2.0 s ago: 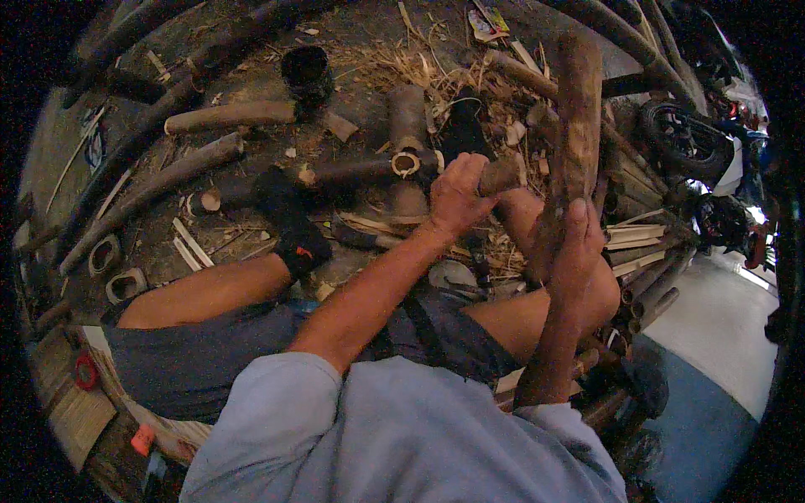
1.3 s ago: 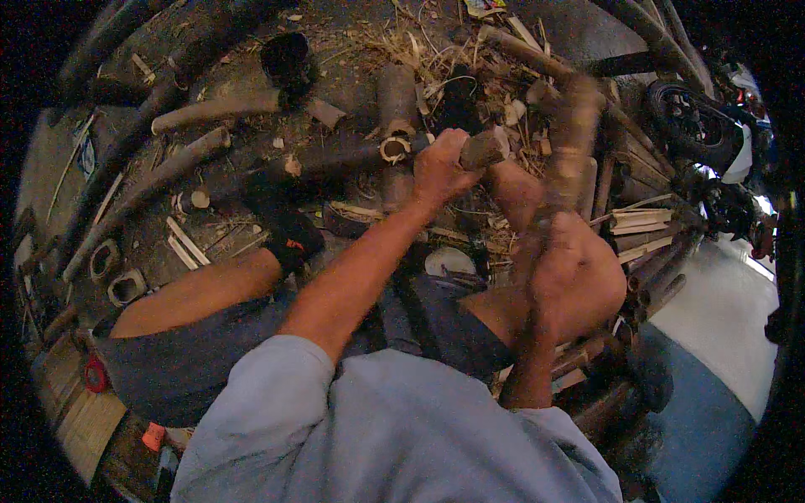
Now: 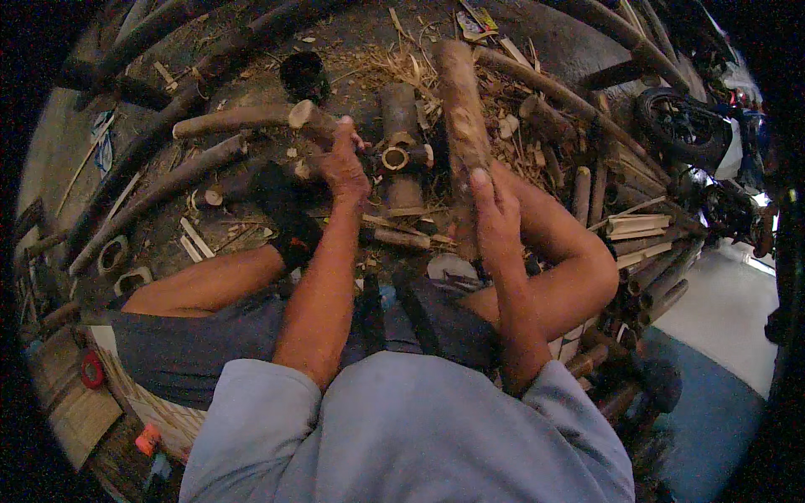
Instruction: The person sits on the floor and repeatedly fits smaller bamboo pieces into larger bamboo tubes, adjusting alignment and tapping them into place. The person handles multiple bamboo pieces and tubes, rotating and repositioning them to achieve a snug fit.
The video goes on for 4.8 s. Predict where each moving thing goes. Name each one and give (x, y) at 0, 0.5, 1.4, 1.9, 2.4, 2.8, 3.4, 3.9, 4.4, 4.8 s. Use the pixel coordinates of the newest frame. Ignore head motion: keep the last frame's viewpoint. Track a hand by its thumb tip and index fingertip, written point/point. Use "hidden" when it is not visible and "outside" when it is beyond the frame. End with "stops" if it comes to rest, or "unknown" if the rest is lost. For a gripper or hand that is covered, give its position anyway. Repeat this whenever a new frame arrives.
thick wooden log mallet: (465, 138) (342, 136) (420, 97) (299, 113) (286, 112) (341, 89) (552, 183) (575, 177) (506, 170) (514, 167)
chisel with short round wooden handle: (320, 126) (343, 162) (339, 134) hidden hidden hidden (477, 161) (479, 157) (245, 63) (262, 58)
left hand: (347, 121)/(345, 122) (366, 147)/(358, 145) (362, 132)/(348, 131) (367, 143)/(349, 132) (344, 151)/(339, 139) (415, 149)/(410, 138) (477, 176)/(466, 154) (486, 171)/(470, 140) (241, 77)/(256, 50) (305, 61)/(282, 46)
right hand: (477, 169)/(464, 174) (376, 177)/(397, 137) (441, 149)/(453, 126) (349, 154)/(357, 95) (332, 148)/(341, 100) (382, 134)/(407, 88) (538, 220)/(531, 220) (548, 217)/(559, 217) (490, 218)/(501, 210) (497, 214)/(505, 208)

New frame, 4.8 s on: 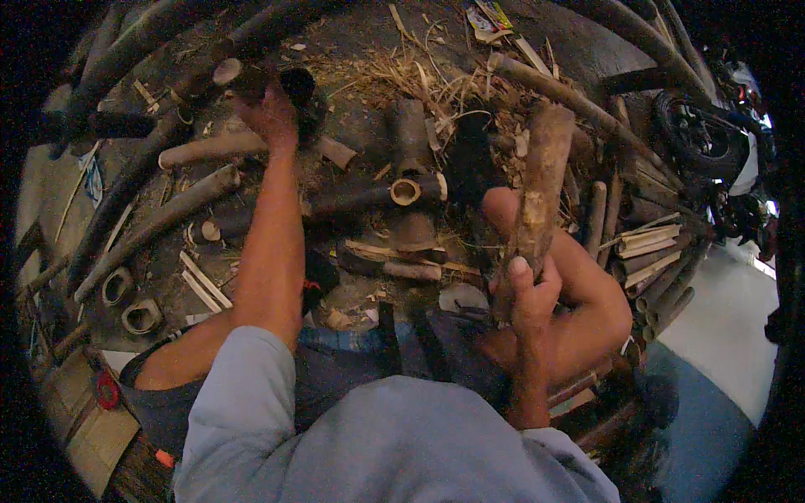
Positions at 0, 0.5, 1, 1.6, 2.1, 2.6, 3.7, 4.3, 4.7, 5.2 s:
thick wooden log mallet: (535, 204) (567, 235) (562, 234) (541, 216) (530, 224) (604, 232) (510, 215) (547, 222) (511, 222) (471, 211)
chisel with short round wooden handle: (244, 80) (502, 205) (495, 196) (487, 189) (480, 192) (480, 194) (470, 191) (478, 190) (464, 184) (311, 160)
left hand: (294, 80)/(267, 63) (504, 222)/(494, 192) (498, 212)/(485, 187) (491, 206)/(478, 184) (483, 210)/(475, 183) (480, 208)/(470, 190) (465, 207)/(460, 178) (476, 211)/(466, 189) (465, 197)/(451, 171) (335, 153)/(332, 153)
right hand: (515, 260)/(522, 245) (549, 287)/(536, 271) (541, 287)/(533, 276) (503, 269)/(509, 259) (526, 262)/(517, 246) (508, 263)/(505, 265) (508, 239)/(496, 241) (553, 264)/(537, 261) (511, 256)/(501, 256) (466, 269)/(483, 235)

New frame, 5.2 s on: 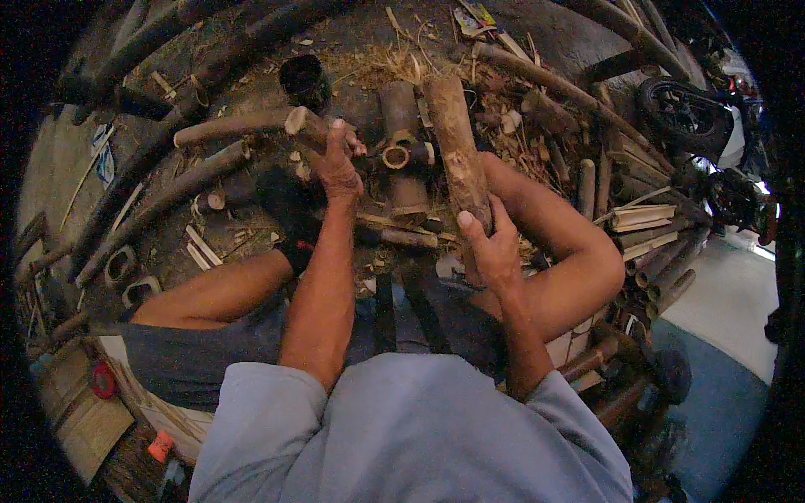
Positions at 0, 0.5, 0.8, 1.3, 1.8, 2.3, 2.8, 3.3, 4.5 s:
thick wooden log mallet: (459, 166) (438, 141) (435, 141) (431, 145) (406, 83) (312, 124) (278, 96) (328, 104) (300, 124)
chisel with short round wooden handle: (316, 131) (324, 132) (327, 133) (327, 133) (344, 138) (343, 162) (334, 155) (337, 144) (332, 165)
left hand: (337, 123)/(335, 127) (345, 120)/(344, 127) (347, 123)/(336, 124) (350, 124)/(345, 127) (370, 134)/(351, 127) (338, 151)/(343, 137) (353, 146)/(346, 136) (346, 142)/(348, 143) (355, 153)/(349, 140)
right hand: (457, 215)/(473, 193) (449, 200)/(466, 173) (445, 201)/(464, 174) (444, 202)/(455, 180) (425, 165)/(451, 105) (351, 154)/(349, 96) (337, 140)/(347, 95) (359, 151)/(377, 104) (345, 157)/(357, 111)

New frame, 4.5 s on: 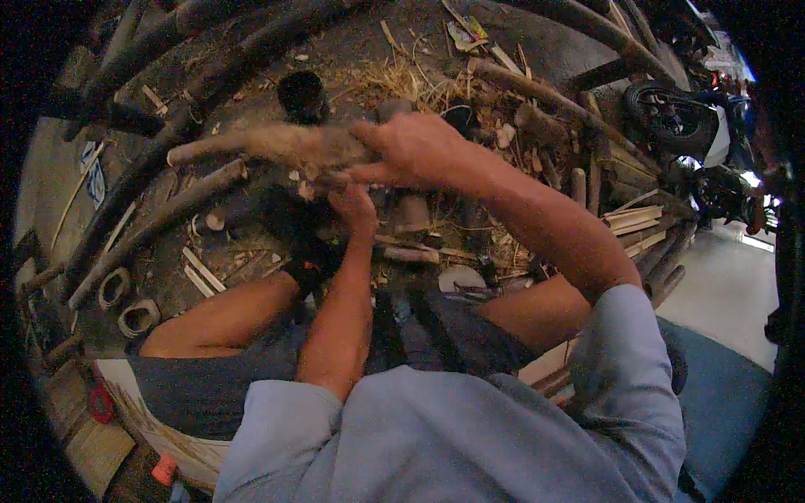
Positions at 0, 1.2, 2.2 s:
thick wooden log mallet: (308, 147) (519, 150) (517, 158)
left hand: (355, 172)/(348, 158) (362, 172)/(336, 144) (375, 197)/(363, 162)
right hand: (354, 180)/(362, 132) (522, 175)/(539, 163) (406, 263)/(410, 250)

